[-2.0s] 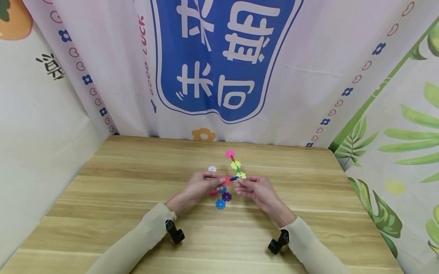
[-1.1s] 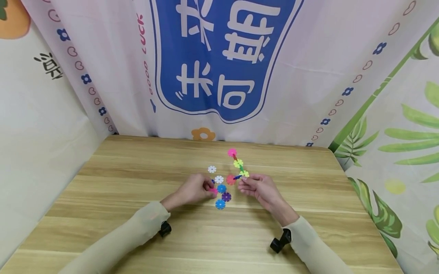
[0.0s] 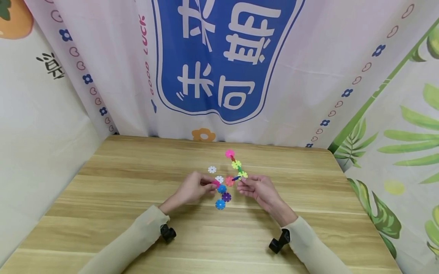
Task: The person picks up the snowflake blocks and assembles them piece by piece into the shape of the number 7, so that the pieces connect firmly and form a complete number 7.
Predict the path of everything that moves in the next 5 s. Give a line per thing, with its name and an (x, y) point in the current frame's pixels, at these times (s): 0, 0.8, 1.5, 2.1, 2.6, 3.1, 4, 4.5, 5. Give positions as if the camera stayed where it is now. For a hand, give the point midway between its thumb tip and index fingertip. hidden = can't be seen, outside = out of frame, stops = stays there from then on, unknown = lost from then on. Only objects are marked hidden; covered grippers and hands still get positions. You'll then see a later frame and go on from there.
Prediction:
multicolored snowflake block chain: (241, 173) (240, 172) (239, 173) (237, 176) (240, 174) (240, 171) (250, 170) stops
pink snowflake block: (216, 183) (221, 183) (223, 182) (221, 186) (222, 182) (224, 179) (232, 179) stops

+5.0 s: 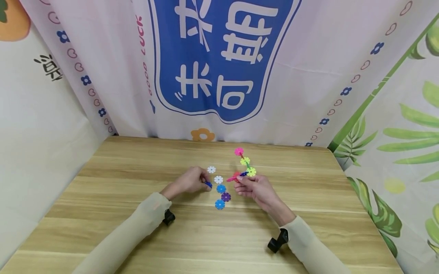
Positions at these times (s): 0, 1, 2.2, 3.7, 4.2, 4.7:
dark blue snowflake block: (209, 184) (221, 185) (222, 182) (227, 178) stops
left hand: (204, 187) (212, 182) (214, 182) (216, 204) stops

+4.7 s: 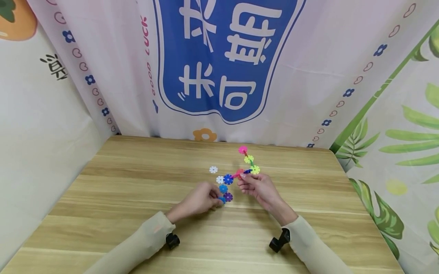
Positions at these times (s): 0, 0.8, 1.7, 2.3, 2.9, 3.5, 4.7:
pink snowflake block: (235, 176) (237, 175) (235, 175) (233, 174) (241, 174) (246, 174) (247, 172)
dark blue snowflake block: (228, 180) (229, 179) (228, 178) (226, 176) (234, 177) (239, 177) (240, 175)
light blue snowflake block: (222, 199) (220, 182) (222, 181) (220, 178) (228, 181) (234, 181) (234, 180)
white snowflake block: (213, 170) (213, 170) (213, 170) (213, 170) (213, 170) (214, 169) (221, 181)
left hand: (216, 202) (213, 185) (215, 185) (213, 181) (219, 184) (207, 169) (213, 181)

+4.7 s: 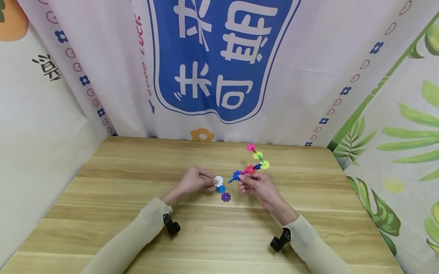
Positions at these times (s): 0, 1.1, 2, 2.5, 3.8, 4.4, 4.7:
white snowflake block: (218, 181) (223, 188) (224, 188) (224, 186) (229, 183) stops
left hand: (210, 181) (215, 190) (216, 188) (216, 185) (214, 179) (211, 179) (210, 182)

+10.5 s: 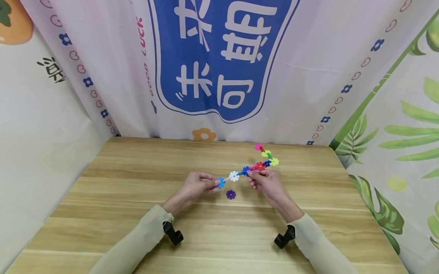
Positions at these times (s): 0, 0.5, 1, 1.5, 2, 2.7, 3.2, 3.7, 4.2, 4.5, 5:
multicolored snowflake block chain: (267, 164) (266, 162) (267, 161) (266, 161) (264, 159) (266, 156) (266, 157) (267, 156) (276, 154) stops
pink snowflake block: (253, 168) (252, 167) (253, 167) (252, 167) (250, 165) (251, 162) (254, 162) (255, 161) (265, 160) stops
dark blue snowflake block: (246, 171) (246, 169) (246, 169) (245, 169) (243, 168) (245, 164) (247, 165) (249, 164) (258, 163) stops
light blue snowflake block: (240, 174) (239, 172) (240, 172) (239, 172) (237, 171) (238, 168) (240, 168) (243, 167) (252, 166) stops
white snowflake block: (234, 176) (233, 176) (234, 175) (232, 174) (231, 174) (233, 171) (234, 172) (237, 171) (246, 169) stops
white snowflake block: (227, 179) (226, 179) (228, 179) (225, 175) (224, 177) (227, 176) (228, 176) (231, 176) (240, 173) stops
light blue snowflake block: (221, 183) (221, 183) (222, 184) (219, 178) (219, 180) (222, 180) (222, 180) (225, 180) (233, 178) stops
left hand: (213, 182) (214, 183) (215, 182) (211, 178) (211, 180) (215, 179) (215, 180) (218, 180) (223, 190) (227, 192) (224, 197)
right hand: (242, 173) (240, 173) (242, 173) (241, 174) (239, 172) (240, 168) (238, 171) (230, 175) (238, 173) stops

